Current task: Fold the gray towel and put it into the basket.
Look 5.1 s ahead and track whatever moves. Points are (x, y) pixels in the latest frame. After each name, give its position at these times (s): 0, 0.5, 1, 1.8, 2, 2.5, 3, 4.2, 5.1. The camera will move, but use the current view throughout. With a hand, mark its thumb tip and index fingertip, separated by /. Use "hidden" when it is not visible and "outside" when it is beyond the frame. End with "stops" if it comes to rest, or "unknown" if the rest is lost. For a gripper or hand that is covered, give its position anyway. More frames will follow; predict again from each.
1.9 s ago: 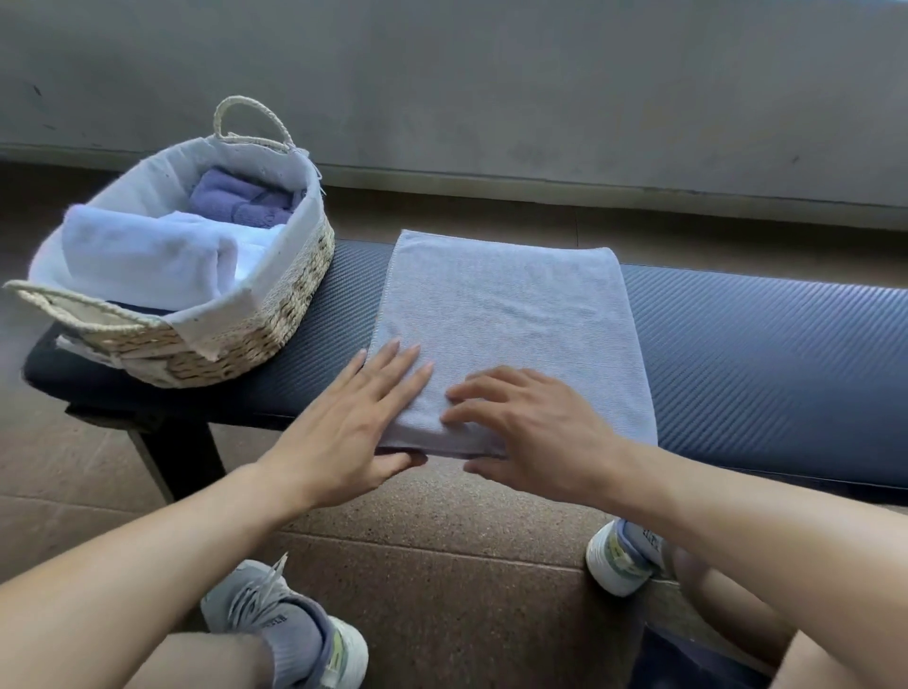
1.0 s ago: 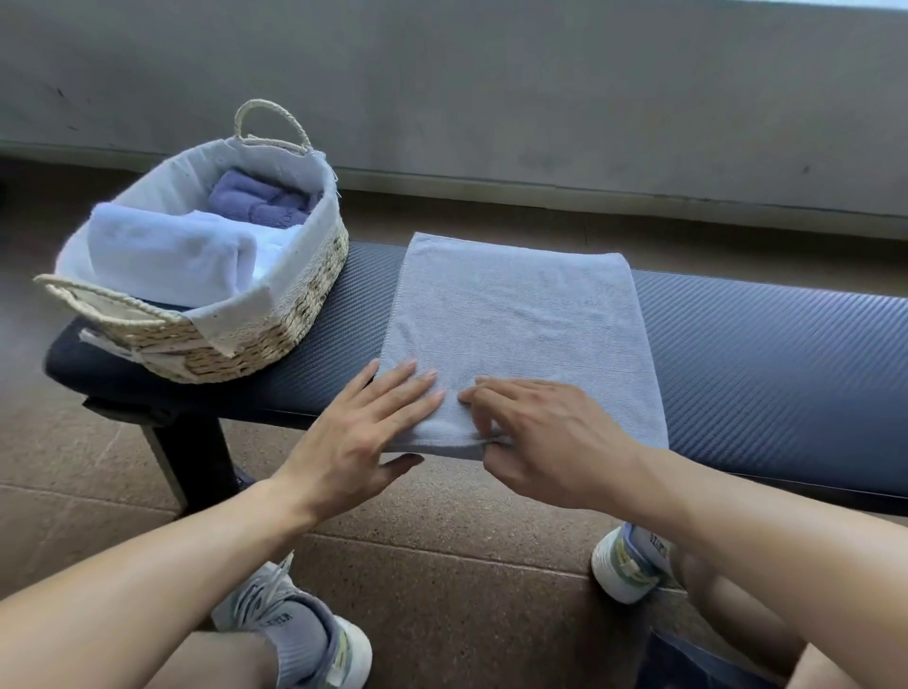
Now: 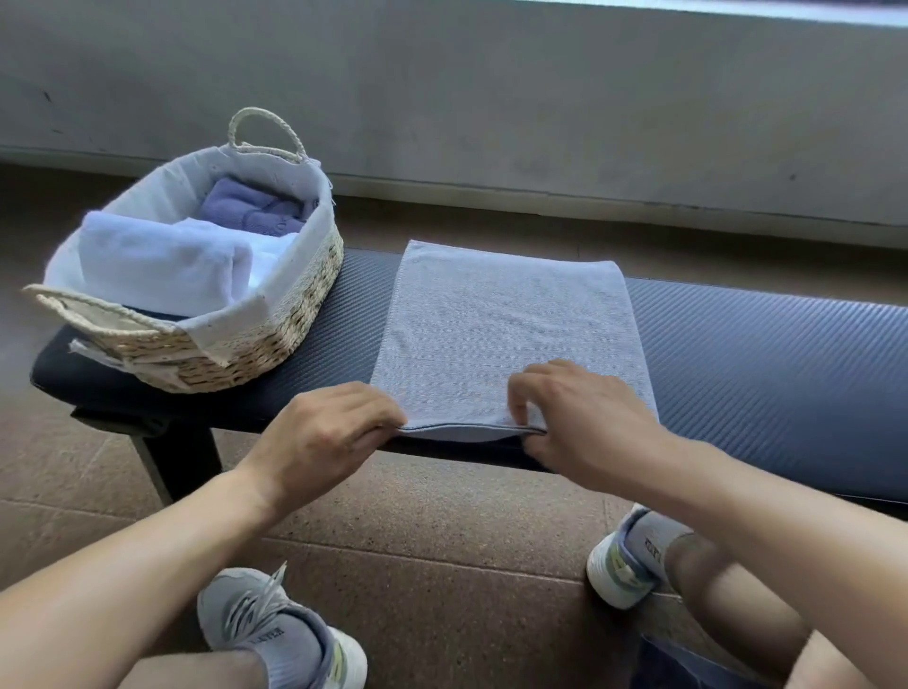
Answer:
gray towel: (514, 342) (511, 344) (518, 389) (508, 383) (507, 380) (506, 379) (507, 380) (504, 287) (502, 363)
left hand: (401, 422)/(398, 422) (386, 428)/(373, 414) (391, 510)/(370, 473) (396, 317)/(396, 331) (401, 306)/(396, 320) (406, 307)/(388, 309) (406, 313)/(386, 315) (400, 288)/(369, 267) (409, 442)/(401, 413)
right hand: (523, 433)/(517, 418) (635, 430)/(655, 400) (677, 467)/(678, 455) (613, 320)/(621, 319) (605, 319)/(616, 313) (596, 328)/(613, 310) (607, 326)/(621, 317) (635, 292)/(647, 255) (612, 424)/(607, 391)

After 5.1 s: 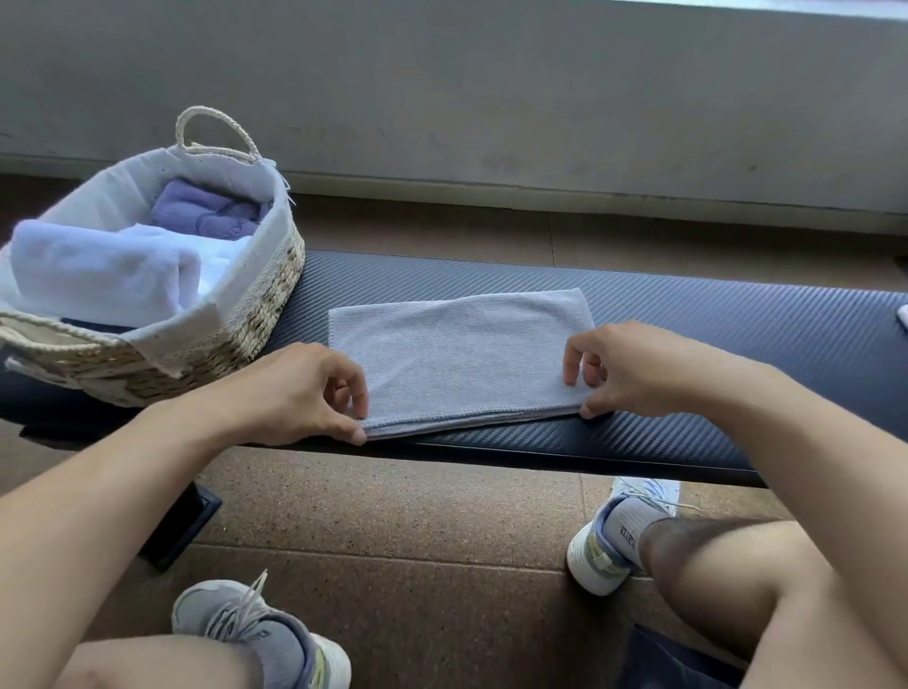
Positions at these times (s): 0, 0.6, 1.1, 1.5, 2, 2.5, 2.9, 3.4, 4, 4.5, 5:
gray towel: (465, 361) (468, 362) (468, 362) (469, 362) (478, 365) (478, 364) (473, 361) (475, 358) (474, 360) (483, 366) (540, 400)
left hand: (373, 445)/(364, 416) (352, 419)/(346, 408) (390, 445)/(344, 424) (414, 394)/(388, 325) (428, 362)/(394, 318) (440, 367)/(396, 299) (458, 412)/(435, 321) (452, 417)/(453, 345) (455, 416)/(455, 355) (427, 427)/(461, 403) (500, 460)/(479, 401)
right hand: (577, 417)/(570, 384) (585, 398)/(591, 390) (569, 403)/(596, 403) (579, 382)/(621, 371) (557, 292)/(579, 321) (544, 307)/(584, 313) (560, 314)/(591, 309) (581, 383)/(615, 385) (599, 419)/(567, 378) (621, 403)/(599, 398) (605, 337)/(624, 344)

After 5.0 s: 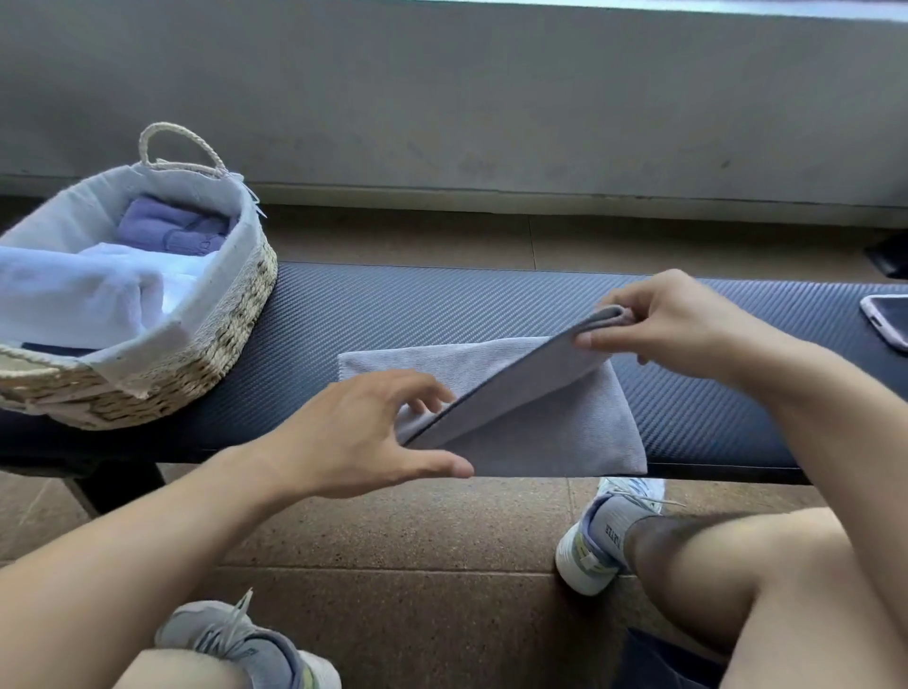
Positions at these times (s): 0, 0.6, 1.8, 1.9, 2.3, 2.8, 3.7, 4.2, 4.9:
gray towel: (511, 405) (481, 350) (475, 369) stops
left hand: (471, 468)/(452, 409) (361, 248)/(352, 248) (462, 332)/(441, 274) (469, 352)/(438, 294) (457, 344)/(426, 294) (458, 366)/(434, 305) (459, 381)/(451, 322) (471, 384)/(464, 327) (490, 411)/(477, 344)
right hand: (573, 340)/(592, 346) (575, 215)/(593, 237) (485, 325)/(487, 283) (467, 349)/(469, 302) (479, 359)/(492, 305) (464, 374)/(468, 317) (471, 360)/(486, 302) (479, 358)/(491, 306) (495, 353)/(512, 303)

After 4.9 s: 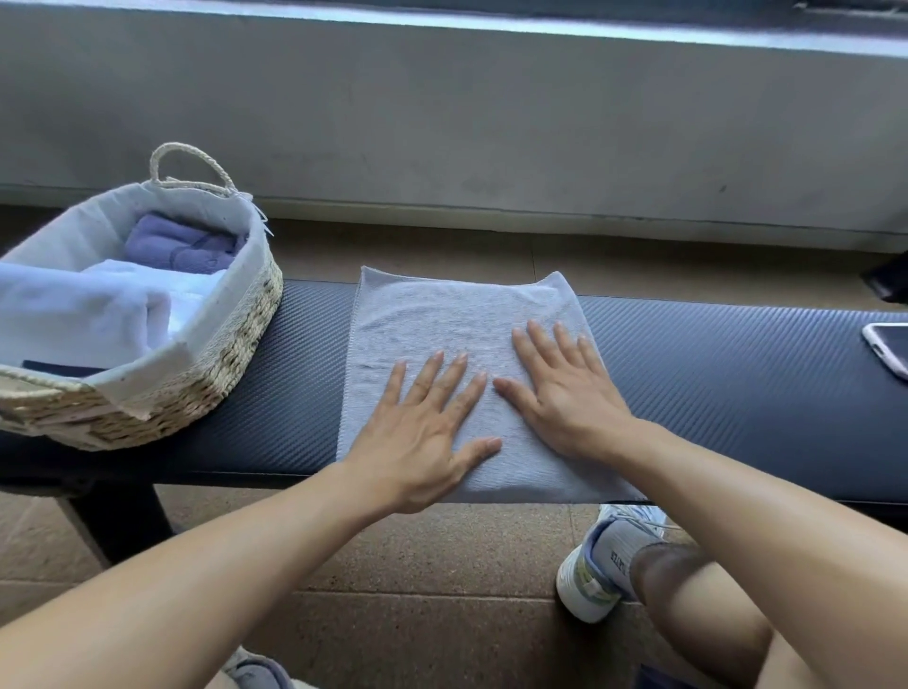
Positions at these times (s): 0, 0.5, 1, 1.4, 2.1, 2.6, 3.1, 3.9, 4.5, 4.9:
gray towel: (482, 388) (485, 388) (491, 389) (480, 385) (421, 389) (422, 389) (422, 378) (408, 381) (412, 390) (416, 392)
left hand: (497, 437)/(483, 367) (494, 416)/(472, 354) (463, 395)/(432, 336) (450, 361)/(422, 326) (395, 347)/(397, 340) (390, 312)/(386, 307) (392, 268)/(394, 256) (382, 278)/(378, 273) (387, 343)/(361, 320) (405, 426)/(361, 387)
right hand: (501, 376)/(518, 326) (527, 352)/(557, 309) (573, 357)/(596, 365) (545, 340)/(538, 317) (396, 449)/(410, 416) (460, 487)/(447, 469) (428, 483)/(432, 459) (350, 504)/(382, 466) (450, 351)/(440, 355) (444, 354)/(426, 337)

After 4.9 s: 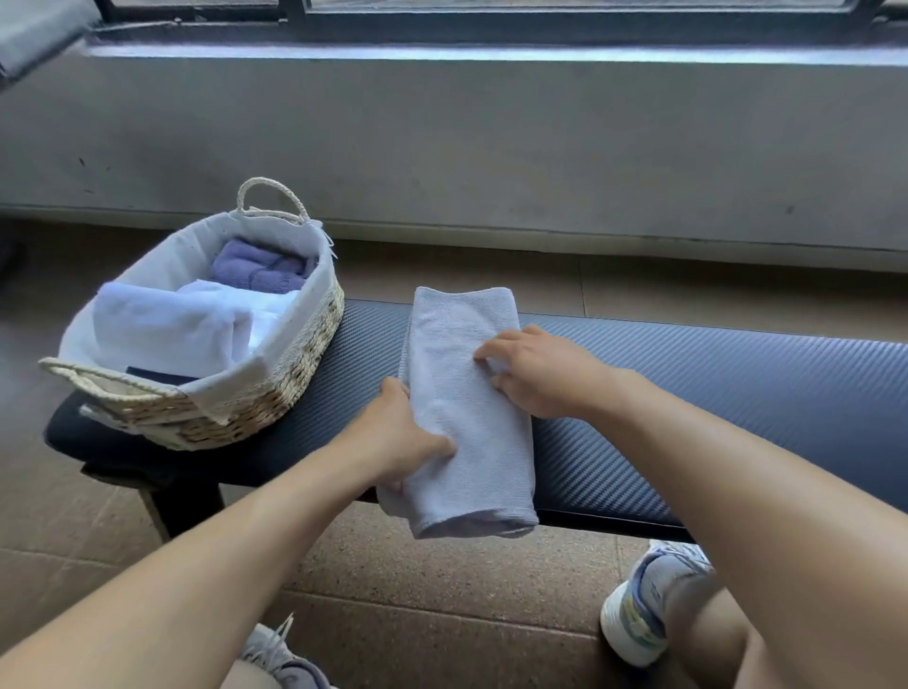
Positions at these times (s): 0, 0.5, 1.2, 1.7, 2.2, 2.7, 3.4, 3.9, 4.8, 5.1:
gray towel: (465, 412) (524, 421) (541, 438) (544, 441) (541, 437) (540, 436) (544, 441) (548, 444) (550, 433) (550, 430)
left hand: (455, 445)/(413, 404) (417, 384)/(432, 332) (409, 464)/(392, 435) (386, 448)/(379, 447) (401, 448)/(384, 447) (395, 419)/(381, 444) (423, 382)/(407, 345) (449, 370)/(427, 367) (458, 348)/(438, 351) (460, 346)/(437, 336)
right hand: (494, 375)/(476, 358) (561, 424)/(586, 437) (494, 482)/(497, 450) (488, 468)/(490, 440) (464, 471)/(462, 443) (467, 461)/(466, 435) (617, 423)/(633, 395) (637, 413)/(671, 409) (650, 405)/(668, 401) (658, 399)/(677, 399)

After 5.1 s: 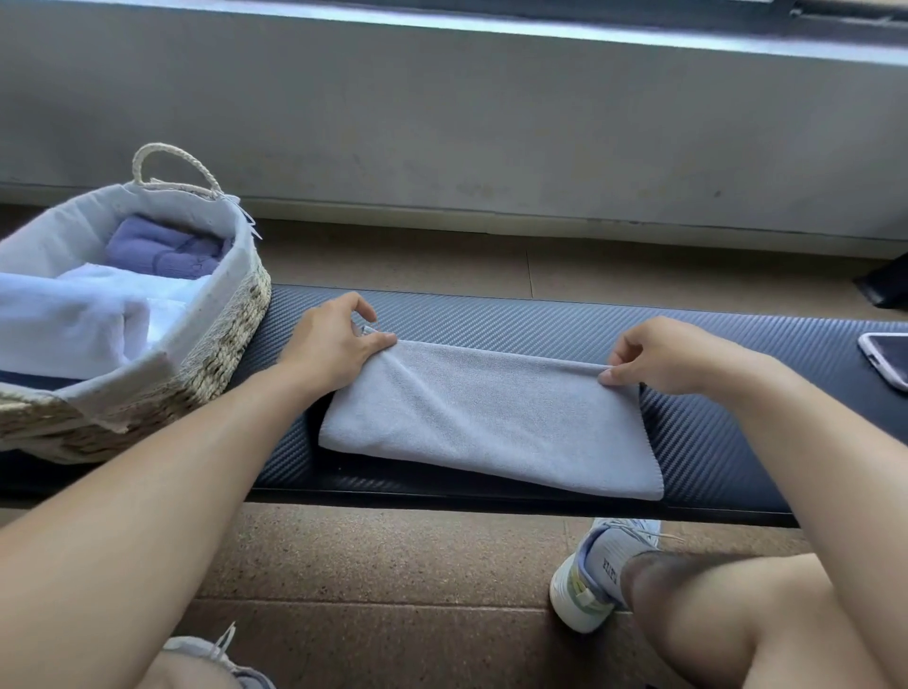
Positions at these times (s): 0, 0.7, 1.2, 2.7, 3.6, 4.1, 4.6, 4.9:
gray towel: (494, 416) (493, 417) (458, 297) (458, 405) (455, 409) (453, 409) (455, 407) (459, 433)
left hand: (398, 333)/(374, 323) (408, 376)/(384, 348) (351, 274)/(312, 264) (449, 435)/(418, 344) (428, 477)/(421, 368) (390, 451)/(424, 403) (342, 444)/(401, 397) (360, 461)/(413, 424)
right hand: (597, 380)/(615, 379) (576, 397)/(601, 381) (574, 293)/(599, 280) (450, 423)/(456, 345) (486, 476)/(452, 396) (486, 461)/(451, 407) (532, 443)/(510, 425) (554, 455)/(544, 451)

